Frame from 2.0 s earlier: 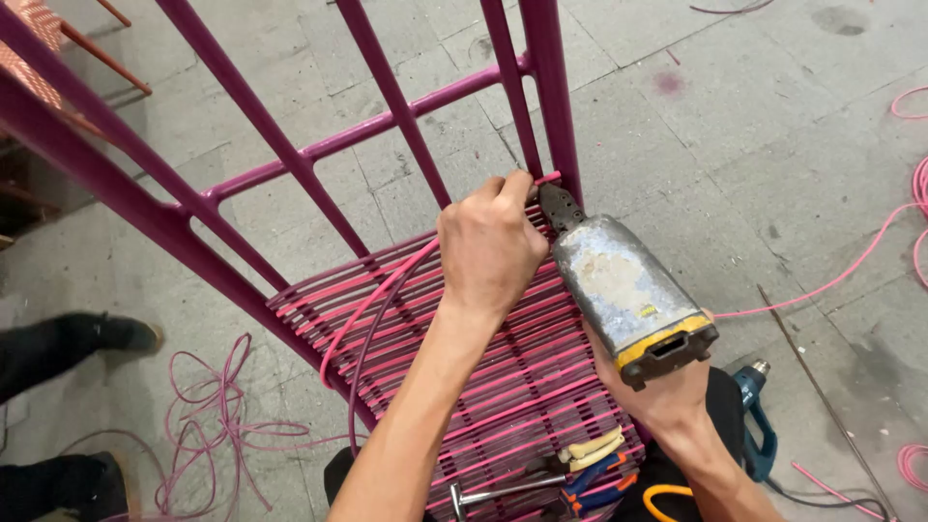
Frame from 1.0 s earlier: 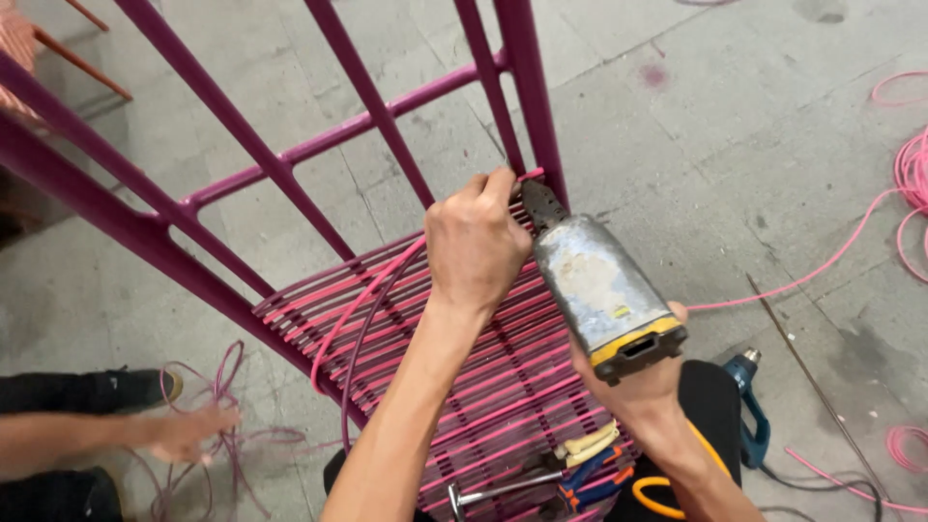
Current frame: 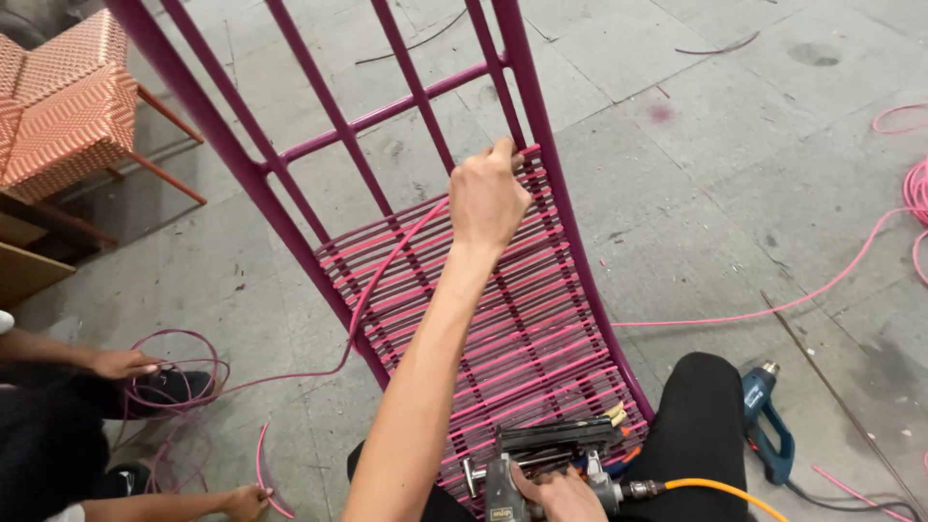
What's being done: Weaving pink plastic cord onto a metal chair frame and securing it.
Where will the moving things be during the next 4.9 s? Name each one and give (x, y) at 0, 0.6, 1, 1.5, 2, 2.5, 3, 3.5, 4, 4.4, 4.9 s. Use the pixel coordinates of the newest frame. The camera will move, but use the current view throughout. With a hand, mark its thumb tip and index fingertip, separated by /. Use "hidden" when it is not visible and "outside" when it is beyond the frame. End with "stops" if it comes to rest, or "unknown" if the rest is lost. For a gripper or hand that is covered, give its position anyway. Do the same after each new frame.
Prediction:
pink plastic cord: (438, 209) (444, 205) (433, 216) (475, 186) (473, 187) (475, 188) (484, 195) (488, 199) (479, 196) (482, 193) (486, 181)
left hand: (506, 170)/(511, 159) (500, 158)/(500, 146) (489, 183)/(488, 158) (457, 200)/(457, 197) (451, 201)/(461, 189) (447, 198)/(464, 189) (450, 221)/(474, 198) (443, 233)/(480, 196) (445, 214)/(468, 194) (449, 212)/(469, 194) (444, 210)/(470, 183)
right hand: (545, 501)/(515, 467) (533, 157)/(528, 146) (532, 156)/(523, 154) (536, 155)/(530, 155) (517, 187)/(493, 174) (516, 191)/(496, 184) (514, 188)/(509, 188) (507, 186)/(507, 187) (511, 195)/(497, 188) (513, 197)/(502, 183) (557, 492)/(546, 471)

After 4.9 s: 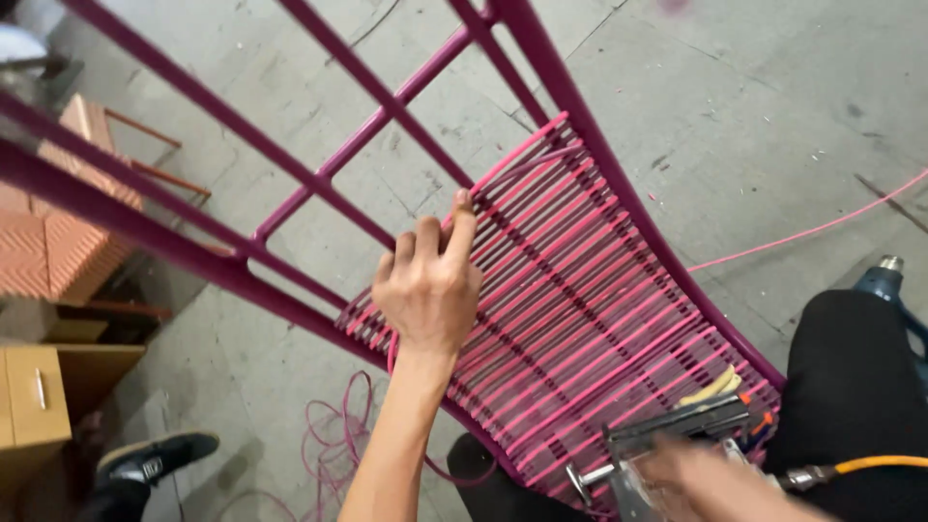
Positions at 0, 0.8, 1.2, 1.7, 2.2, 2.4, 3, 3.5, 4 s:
pink plastic cord: (481, 184) (450, 194) (443, 201) (443, 204) (452, 193) (455, 199) (466, 200) (471, 184) (477, 188)
left hand: (443, 234)/(463, 193) (408, 212)/(408, 184) (420, 259)/(406, 215) (403, 260)/(397, 254) (428, 243)/(428, 199) (439, 246)/(432, 200) (444, 239)/(446, 200) (447, 237)/(448, 181) (449, 218)/(469, 187)
right hand: (666, 484)/(646, 464) (519, 180)/(499, 171) (508, 163)/(478, 155) (497, 173)/(489, 162) (493, 163)/(482, 173) (502, 171)/(482, 174) (518, 148)/(492, 149) (499, 156)/(475, 149) (518, 178)/(495, 174)

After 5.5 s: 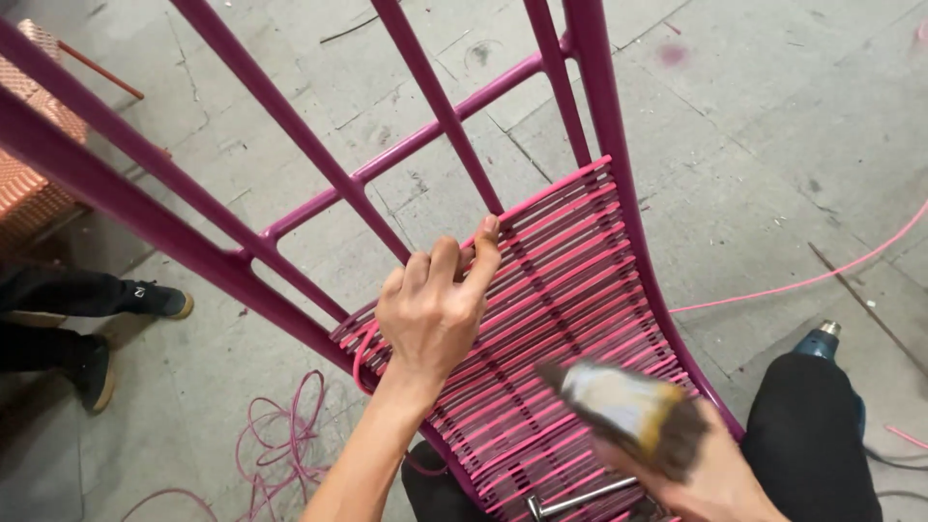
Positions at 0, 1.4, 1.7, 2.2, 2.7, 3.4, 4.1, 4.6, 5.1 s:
grey and yellow pneumatic staple gun: hidden hidden (595, 337) (635, 510) (649, 509) stops
pink plastic cord: (508, 216) (503, 204) (501, 216) (489, 228) (452, 255) (429, 275) (394, 280) (402, 266) (406, 266)
left hand: (467, 240)/(487, 225) (465, 224)/(483, 218) (472, 232)/(478, 231) (445, 273)/(462, 232) (418, 299)/(403, 301) (413, 290)/(393, 289) (382, 301)/(371, 290) (378, 320)/(386, 276) (380, 285)/(395, 288)

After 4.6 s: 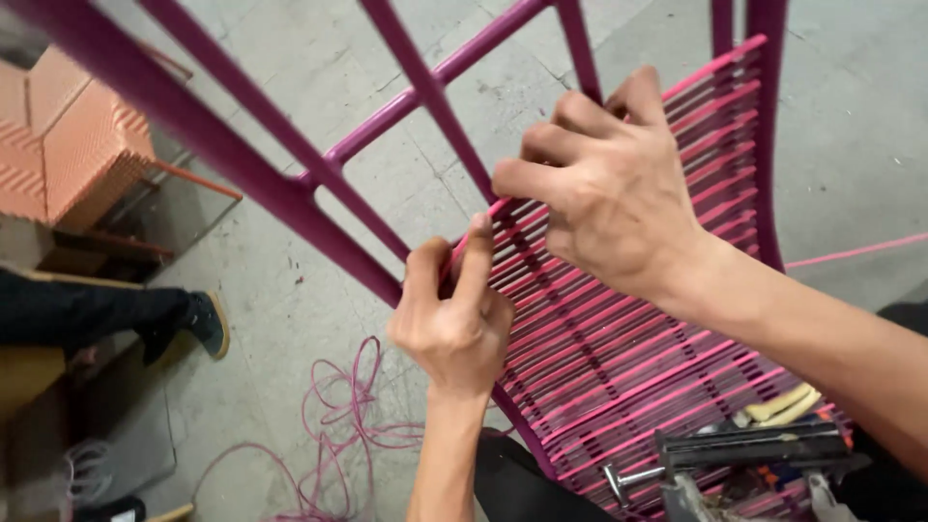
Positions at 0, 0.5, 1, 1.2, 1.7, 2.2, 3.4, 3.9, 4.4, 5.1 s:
grey and yellow pneumatic staple gun: (747, 476) (747, 476) (747, 476) (747, 476) (754, 483) (728, 396) hidden hidden (672, 395) (644, 406)
pink plastic cord: (496, 209) (501, 208) (500, 215) (517, 209) (513, 201) (500, 208) (488, 212) (496, 202) (488, 211) (511, 224)
left hand: (468, 273)/(480, 218) (471, 232)/(487, 235) (466, 240)/(485, 233) (461, 243)/(487, 228) (448, 240)/(483, 215) (451, 245)/(477, 221) (441, 242)/(470, 217) (443, 234)/(471, 221) (447, 236)/(466, 231) (458, 263)/(478, 235)
right hand: (547, 191)/(519, 185) (546, 202)/(527, 200) (527, 198)/(521, 197) (566, 238)/(570, 221) (736, 521)/(695, 476) (735, 446)/(687, 410) unknown

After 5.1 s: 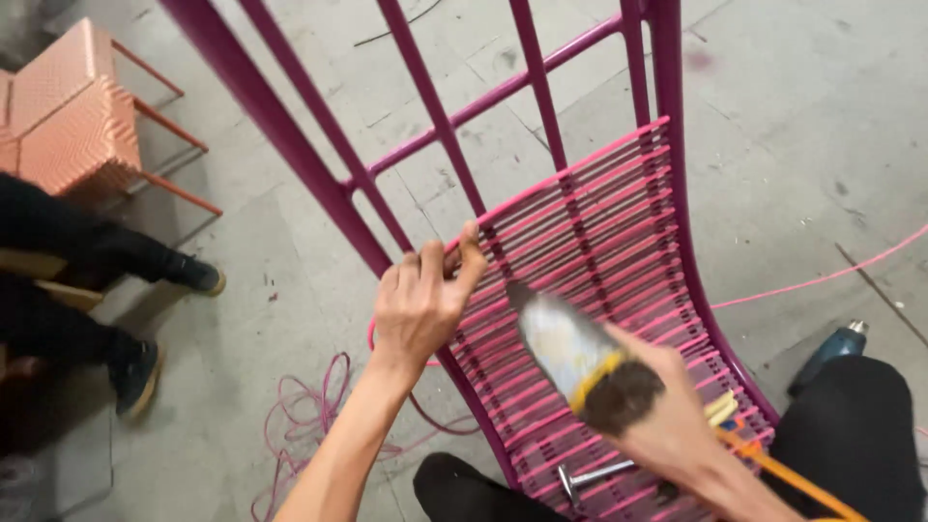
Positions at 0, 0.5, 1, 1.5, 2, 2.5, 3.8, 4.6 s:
grey and yellow pneumatic staple gun: (587, 362) (689, 467) (674, 465) stops
pink plastic cord: (493, 215) (481, 225) (456, 252) (419, 275) (419, 271) (420, 251) (435, 247) (434, 247)
left hand: (451, 243)/(468, 220) (444, 255)/(440, 256) (424, 308)/(417, 301) (381, 330)/(372, 334) (401, 295)/(397, 288) (400, 266)/(391, 279) (416, 253)/(397, 300) (422, 251)/(406, 286)
right hand: (573, 396)/(577, 354) (698, 506)/(656, 426) (672, 477)/(638, 429) (477, 222)/(458, 230) (458, 239)/(432, 230) (453, 226)/(434, 231) (470, 242)/(444, 228) (452, 237)/(447, 235)

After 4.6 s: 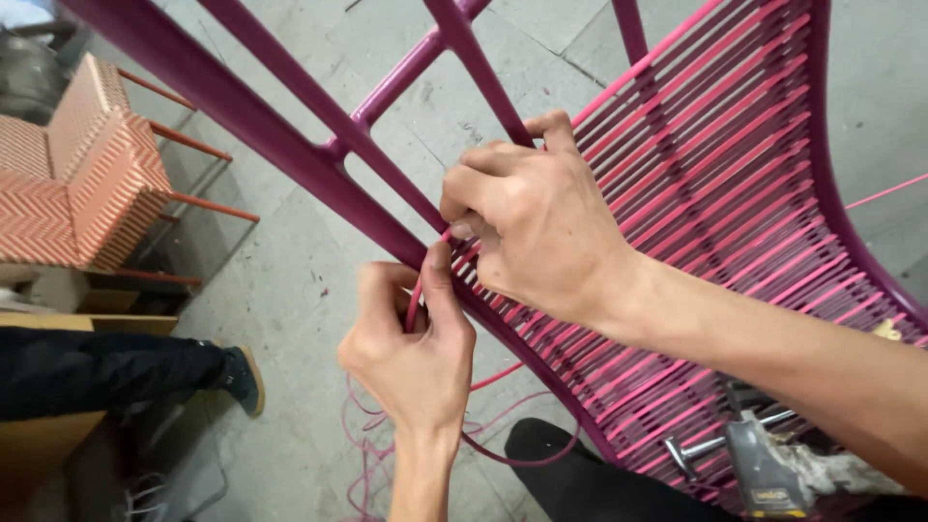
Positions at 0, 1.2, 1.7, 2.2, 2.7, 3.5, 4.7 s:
pink plastic cord: (450, 236) (388, 273) (370, 281) (406, 266) (413, 254) (413, 241) (427, 215)
right hand: (472, 217)/(464, 217) (446, 230)/(414, 248) (393, 235)/(375, 246) (430, 231)/(422, 245) (441, 217)/(428, 231) (440, 205)/(427, 218) (451, 181)/(440, 190)

